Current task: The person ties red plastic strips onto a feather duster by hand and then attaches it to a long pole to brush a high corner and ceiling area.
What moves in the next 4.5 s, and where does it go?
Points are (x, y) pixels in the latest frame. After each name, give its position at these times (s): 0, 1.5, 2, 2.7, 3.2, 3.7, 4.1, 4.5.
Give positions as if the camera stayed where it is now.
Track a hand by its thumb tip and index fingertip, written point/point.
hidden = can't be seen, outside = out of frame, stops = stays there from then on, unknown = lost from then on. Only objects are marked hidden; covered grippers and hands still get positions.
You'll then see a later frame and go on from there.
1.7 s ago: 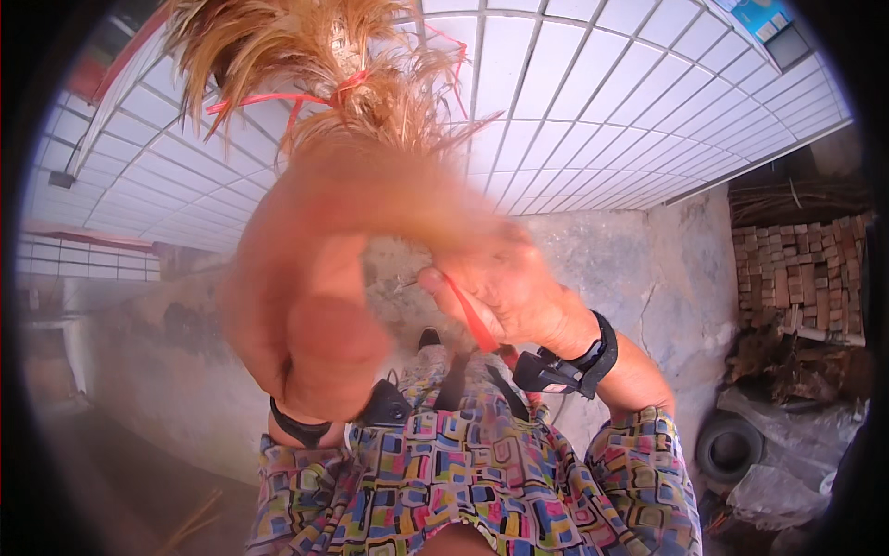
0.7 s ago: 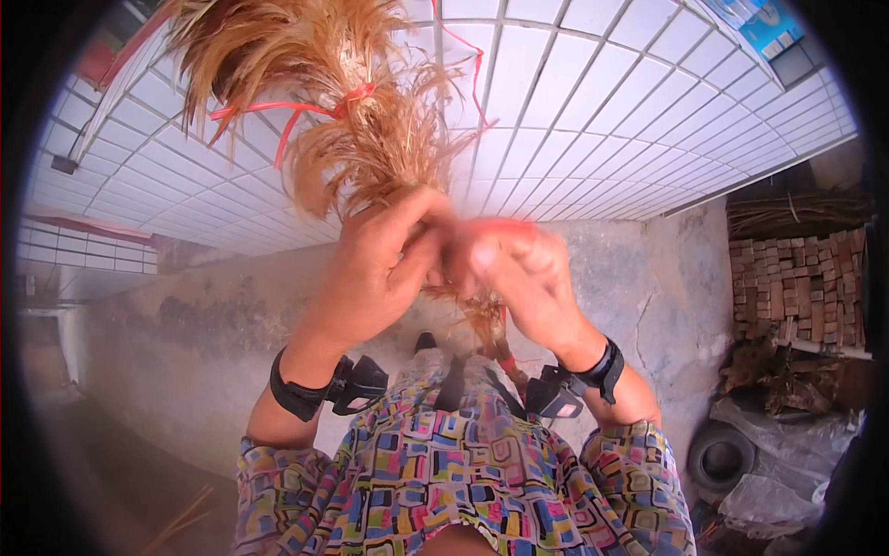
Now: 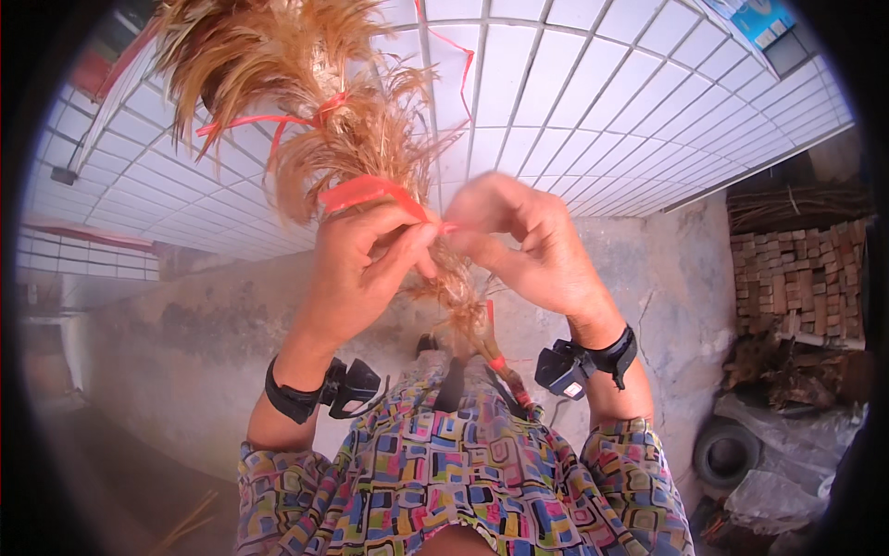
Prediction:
feather duster on a long bamboo pole: (378, 160) (369, 172) (368, 175) (377, 178) (369, 177) (367, 181) (364, 180) (363, 189)
single red plastic strip: (403, 202) (421, 221) (424, 222) (427, 222) (421, 231) (417, 237) stops
left hand: (427, 231)/(434, 232) (423, 255)/(413, 251) (400, 259)/(401, 241) (396, 254)/(399, 243) (403, 251)/(413, 253) (407, 264)/(411, 257) (403, 253)/(412, 266) (393, 257)/(399, 257)
right hand: (466, 236)/(465, 215) (438, 246)/(438, 234) (437, 245)/(434, 234) (459, 232)/(471, 238) (485, 195)/(470, 226) (473, 200)/(463, 231) (469, 178)/(469, 218) (453, 163)/(469, 210)

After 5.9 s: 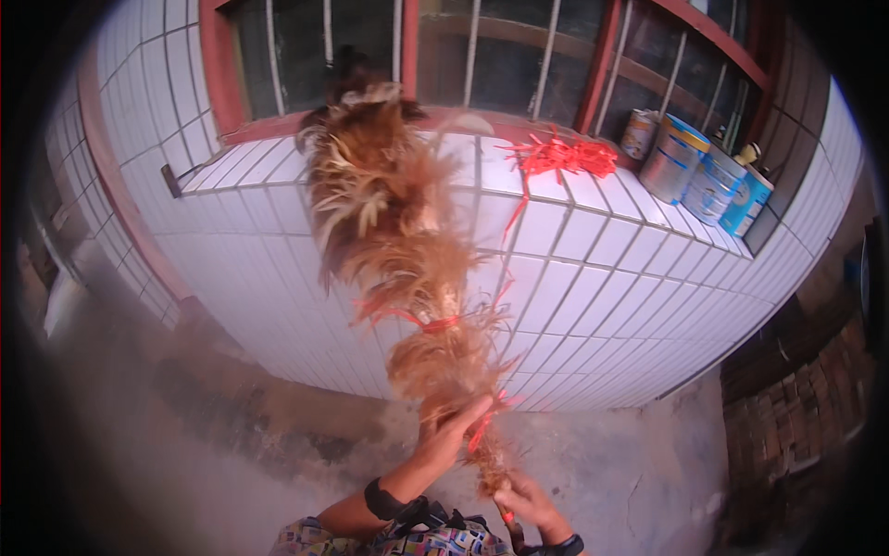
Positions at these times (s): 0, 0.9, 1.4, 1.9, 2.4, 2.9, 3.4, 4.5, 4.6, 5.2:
feather duster on a long bamboo pole: (438, 341) (271, 421) (181, 495) (143, 491) (203, 523) outside hidden hidden hidden outside
single red plastic strip: (486, 417) (181, 326) hidden hidden hidden hidden hidden hidden hidden hidden
bundle of red plastic strips: (563, 156) (563, 156) (563, 156) (559, 158) (535, 155) (337, 229) outside hidden hidden outside
left hand: (478, 401)/(483, 404) (307, 472)/(341, 430) (232, 479)/(258, 498) (170, 464)/(186, 483) (223, 482)/(242, 504) (213, 555)/(212, 544) outside unknown
right hand: (499, 490)/(496, 478) (407, 534)/(392, 493) (293, 509)/(278, 462) (570, 185)/(585, 167) (561, 167)/(556, 147) (355, 245)/(347, 212) outside outside outside outside

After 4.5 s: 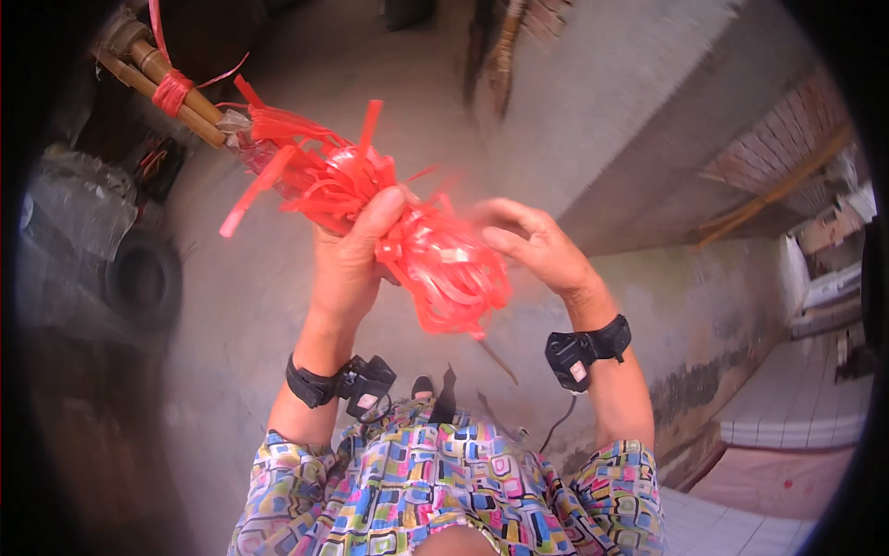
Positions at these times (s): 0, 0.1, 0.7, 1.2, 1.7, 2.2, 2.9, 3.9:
feather duster on a long bamboo pole: (233, 132) (219, 177) (102, 377) (125, 148) (226, 34) (250, 6) outside outside
bundle of red plastic strips: (382, 215) (388, 251) (199, 366) (140, 141) (254, 20) outside outside outside
left hand: (400, 204)/(402, 190) (398, 229)/(399, 210) (183, 341)/(202, 332) (154, 137)/(166, 134) (268, 30)/(267, 31) (286, 2)/(284, 4) outside outside
right hand: (486, 247)/(474, 247) (471, 266)/(455, 246) (351, 391)/(351, 381) (146, 137)/(156, 128) (251, 21)/(261, 18) (280, 0)/outside outside outside

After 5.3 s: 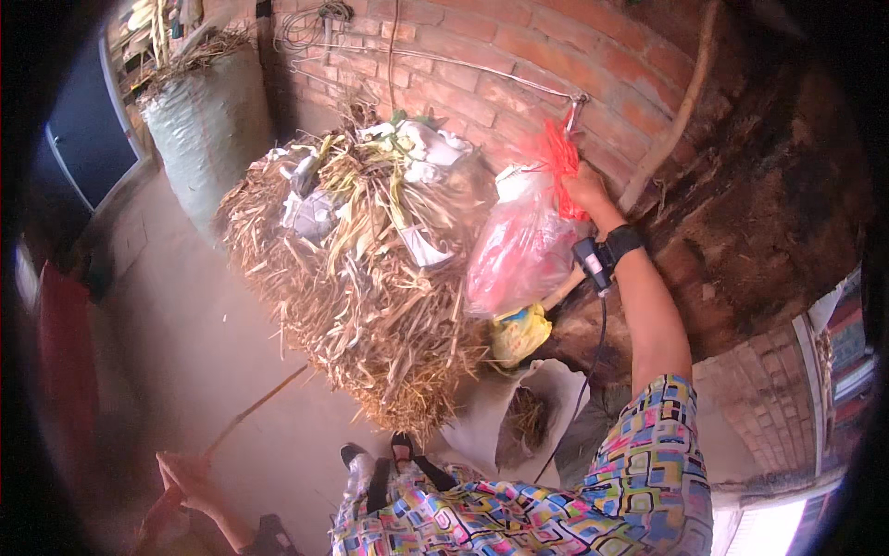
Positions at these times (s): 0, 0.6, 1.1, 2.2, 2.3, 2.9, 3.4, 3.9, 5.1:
feather duster on a long bamboo pole: (167, 507) (162, 460) (166, 457) (177, 473) (176, 474) (157, 419) outside outside outside
bundle of red plastic strips: (561, 170) (565, 183) (550, 231) (527, 279) (526, 279) (537, 269) hidden hidden hidden
left hand: (160, 455)/(182, 470) (163, 416)/(183, 435) (168, 411)/(187, 431) (175, 425)/(197, 443) (176, 424)/(198, 442) (170, 379)/(189, 397) (285, 537)/(289, 544) outside unknown
right hand: (564, 175)/(572, 169) (563, 195)/(557, 198) (559, 205)/(558, 199) (558, 261)/(558, 261) (559, 260)/(559, 260) (568, 261)/(562, 245) (391, 540)/(410, 511) outside outside

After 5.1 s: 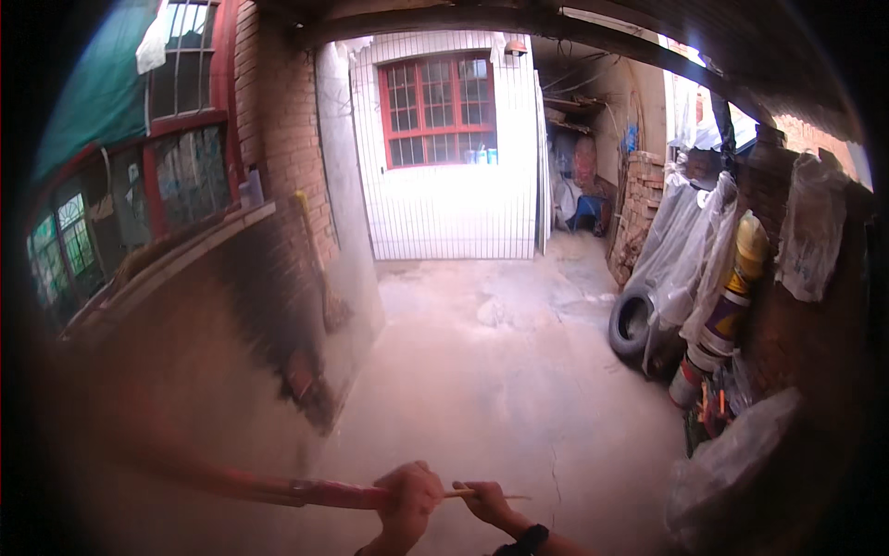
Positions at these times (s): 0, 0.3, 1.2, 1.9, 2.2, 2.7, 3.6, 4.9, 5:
feather duster on a long bamboo pole: (320, 493) (386, 363) (485, 228) (482, 152) (493, 140) (512, 132) stops
left hand: (413, 477)/(430, 497) (475, 353)/(475, 374) (497, 229)/(501, 235) (491, 169)/(497, 173) (501, 164)/(504, 170) (512, 125)/(518, 128) (517, 116)/(519, 118) (524, 126)/(526, 129) (523, 126)/(525, 130)
right hand: (457, 489)/(453, 487) (485, 431)/(484, 431) (533, 333)/(535, 337) (510, 254)/(512, 258) (512, 228)/(514, 232) (523, 198)/(523, 202) (513, 143)/(513, 147) (524, 172)/(525, 177) (523, 173)/(524, 177)

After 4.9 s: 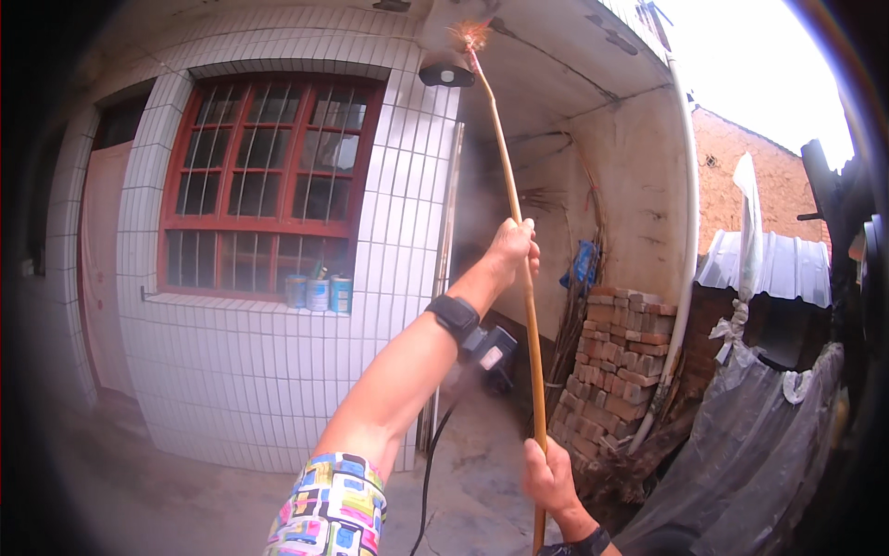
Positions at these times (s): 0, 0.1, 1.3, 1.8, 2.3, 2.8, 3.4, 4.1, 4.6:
feather duster on a long bamboo pole: (520, 229) (511, 228) (498, 244) (489, 251) (497, 251) (504, 234) (515, 233) (530, 253) (509, 257)
left hand: (530, 219)/(530, 235) (524, 221)/(523, 236) (512, 236)/(510, 251) (504, 251)/(503, 262) (514, 255)/(510, 262) (517, 237)/(518, 241) (527, 231)/(530, 240) (548, 273)/(550, 283) (525, 278)/(525, 287)
right hand: (531, 445)/(532, 461) (526, 445)/(527, 462) (508, 418)/(512, 439) (496, 474)/(497, 489) (485, 461)/(486, 477) (513, 372)/(514, 394) (529, 316)/(526, 341) (550, 422)/(542, 449) (523, 461)/(526, 482)

